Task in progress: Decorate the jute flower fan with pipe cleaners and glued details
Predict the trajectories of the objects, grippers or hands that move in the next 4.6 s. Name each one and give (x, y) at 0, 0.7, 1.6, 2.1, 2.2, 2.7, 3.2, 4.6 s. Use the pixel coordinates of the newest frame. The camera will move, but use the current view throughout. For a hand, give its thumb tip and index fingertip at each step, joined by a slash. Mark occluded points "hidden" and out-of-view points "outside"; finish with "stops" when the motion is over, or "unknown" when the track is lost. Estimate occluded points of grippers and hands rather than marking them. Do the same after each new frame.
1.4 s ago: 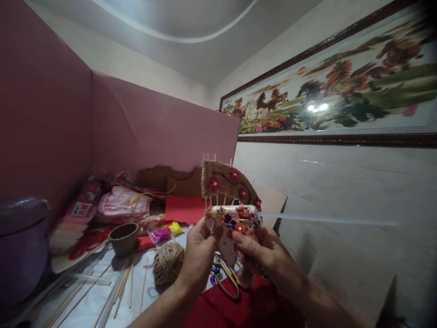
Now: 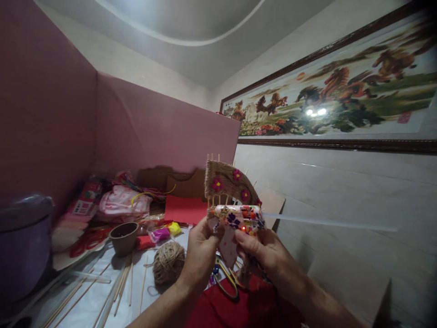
jute fan with pink flowers: (230, 202) (230, 201) (227, 199) (221, 208) (217, 206) (177, 176) (201, 185) (224, 194)
floral hot glue gun: (242, 220) (242, 219) (248, 215) (276, 216) (298, 217) (255, 246) (261, 259) hidden
left hand: (226, 223)/(230, 217) (227, 223)/(230, 220) (227, 225)/(226, 216) (219, 220)/(216, 215) (211, 213)/(207, 209) (173, 189)/(166, 183) (197, 197)/(189, 189) (223, 219)/(222, 210)
right hand: (237, 233)/(244, 256) (236, 230)/(243, 252) (241, 225)/(246, 255) (266, 229)/(266, 254) (285, 226)/(284, 250) (262, 254)/(257, 249) (286, 211)/(276, 214) (229, 221)/(216, 219)

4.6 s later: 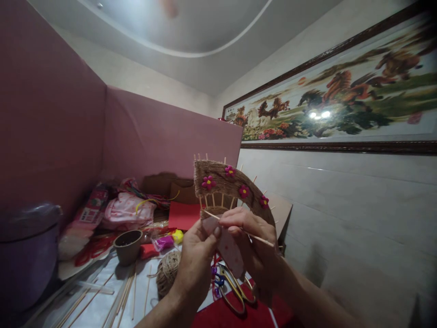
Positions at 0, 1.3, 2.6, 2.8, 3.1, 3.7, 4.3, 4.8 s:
jute fan with pink flowers: (227, 202) (227, 201) (228, 201) (228, 201) (228, 201) (229, 201) (227, 201) (215, 200)
wooden skewer: (239, 229) (250, 223) (243, 231) (243, 229) (244, 230) (246, 222) (251, 222) (271, 261)
left hand: (227, 228)/(226, 219) (225, 225)/(224, 215) (227, 227)/(226, 217) (225, 226)/(225, 218) (226, 227)/(226, 219) (225, 226)/(226, 217) (225, 224)/(224, 215) (205, 214)/(201, 206)
right hand: (233, 231)/(219, 229) (247, 223)/(235, 221) (239, 233)/(224, 227) (237, 231)/(224, 226) (240, 231)/(226, 228) (243, 220)/(231, 222) (248, 222)/(234, 221) (285, 277)/(261, 257)

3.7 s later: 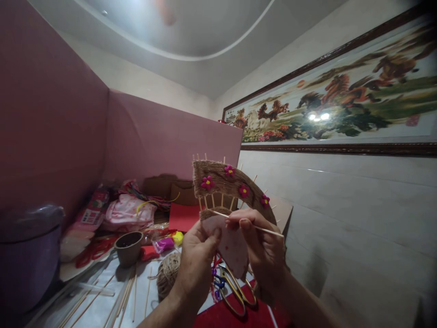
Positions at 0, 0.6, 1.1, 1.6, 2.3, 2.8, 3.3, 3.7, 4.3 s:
jute fan with pink flowers: (229, 202) (227, 202) (215, 202) (191, 187) (197, 182) (197, 185) (197, 179) (193, 182) (181, 160)
wooden skewer: (246, 223) (250, 223) (270, 261) (245, 253) (233, 217) hidden hidden hidden hidden
left hand: (226, 226)/(226, 218) (225, 225)/(224, 216) (205, 215)/(201, 207) (179, 205)/(173, 194) (187, 203)/(183, 190) (197, 208)/(192, 200) (190, 204)/(183, 194) (185, 204)/(181, 195) (157, 193)/(158, 185)
right hand: (243, 221)/(231, 223) (247, 223)/(234, 221) (284, 276)/(261, 257) (230, 248)/(225, 256) (206, 210)/(209, 212) (213, 211)/(213, 212) (209, 207)/(208, 208) (202, 207)/(204, 207) (183, 260)/(186, 245)

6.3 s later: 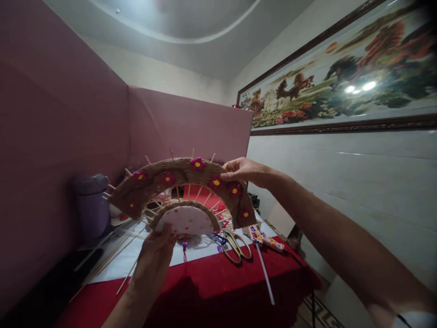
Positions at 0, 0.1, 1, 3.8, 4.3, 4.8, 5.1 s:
jute fan with pink flowers: (186, 196) (188, 195) (217, 149) (183, 231) stops
left hand: (171, 222)/(167, 210) (173, 221)/(168, 209) (149, 212)/(152, 206) (145, 215)/(145, 217) unknown
right hand: (222, 178)/(221, 179) (221, 182)/(220, 184) (232, 150)/(235, 151) (207, 204)/(215, 212) (206, 205)/(216, 213) (205, 211)/(214, 216) (206, 214)/(211, 218)

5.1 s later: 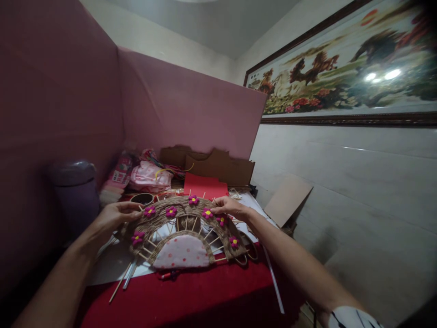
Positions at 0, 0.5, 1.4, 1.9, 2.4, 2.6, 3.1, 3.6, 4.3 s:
jute fan with pink flowers: (184, 231) (184, 230) (184, 230) (184, 230) (184, 229) (184, 229) (184, 228) (185, 219) (182, 219)
right hand: (211, 212)/(216, 215) (214, 199)/(216, 204) (212, 209)/(204, 209) (213, 207)/(204, 208) (217, 204)/(209, 203) (224, 197)/(220, 197) (220, 209)/(223, 213) (218, 198)/(220, 202) (244, 250)/(240, 248)

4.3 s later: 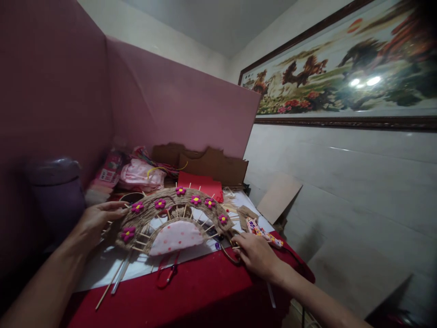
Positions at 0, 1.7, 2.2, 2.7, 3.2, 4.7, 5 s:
jute fan with pink flowers: (175, 219) (173, 226) stops
gold-handled scissors: (231, 248) (232, 226) (229, 222) (231, 219) (224, 208) stops
left hand: (132, 211)/(128, 205) (129, 210)/(128, 202) (128, 210)/(127, 202) (129, 209)/(127, 202) (133, 208)/(128, 202) (135, 210)/(133, 205) (128, 199)/(131, 204)
right hand: (237, 248)/(233, 246) (212, 216)/(209, 211) (206, 216)/(202, 207) (205, 212)/(203, 209) (205, 204)/(201, 197) (123, 180)/(132, 180) (160, 178)/(169, 185)

